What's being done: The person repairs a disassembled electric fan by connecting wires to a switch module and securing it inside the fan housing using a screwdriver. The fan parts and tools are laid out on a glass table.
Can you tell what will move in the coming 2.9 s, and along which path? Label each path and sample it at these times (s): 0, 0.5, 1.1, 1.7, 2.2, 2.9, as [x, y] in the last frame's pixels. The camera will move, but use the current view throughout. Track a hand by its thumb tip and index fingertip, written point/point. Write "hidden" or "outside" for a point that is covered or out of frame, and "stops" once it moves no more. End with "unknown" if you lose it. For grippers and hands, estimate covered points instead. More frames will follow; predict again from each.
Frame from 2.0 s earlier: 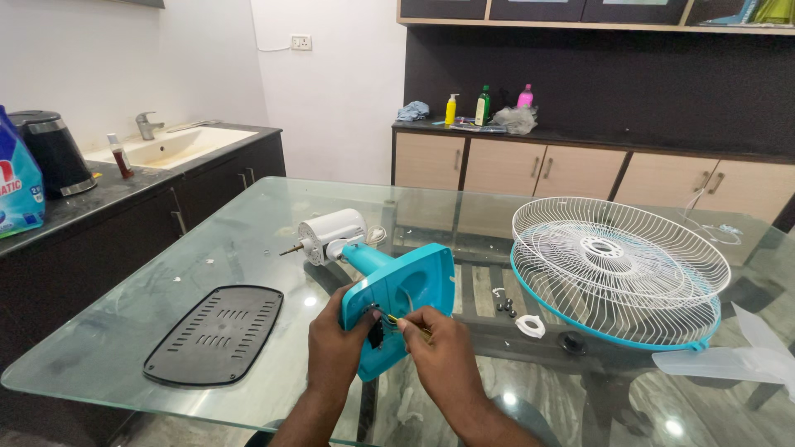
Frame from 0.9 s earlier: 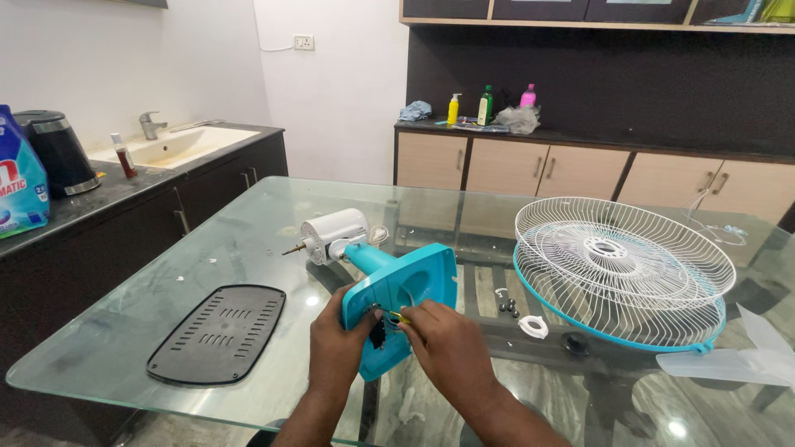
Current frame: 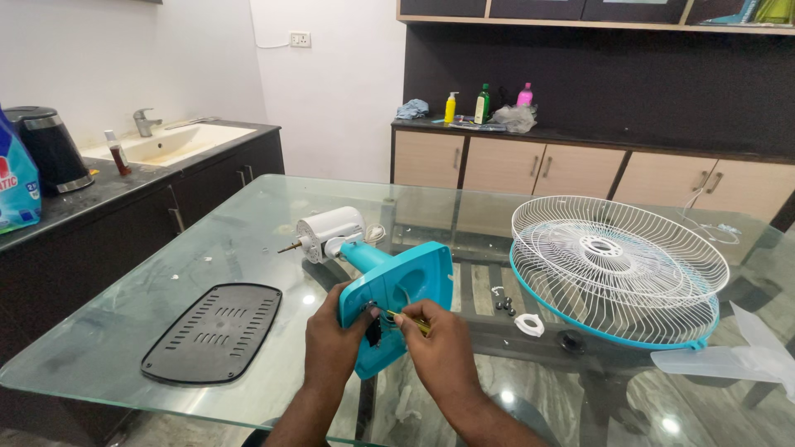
yellow-handled screwdriver: [405, 319] [407, 327] [446, 328] [446, 333] [441, 344] [424, 372]
left hand: [378, 310]/[360, 288] [376, 316]/[359, 283] [361, 315]/[348, 283] [349, 332]/[334, 304] [350, 341]/[338, 325] [357, 331]/[346, 318]
right hand: [397, 318]/[401, 319] [398, 328]/[405, 322] [449, 340]/[446, 326] [448, 345]/[448, 333] [442, 351]/[445, 338] [424, 377]/[420, 362]

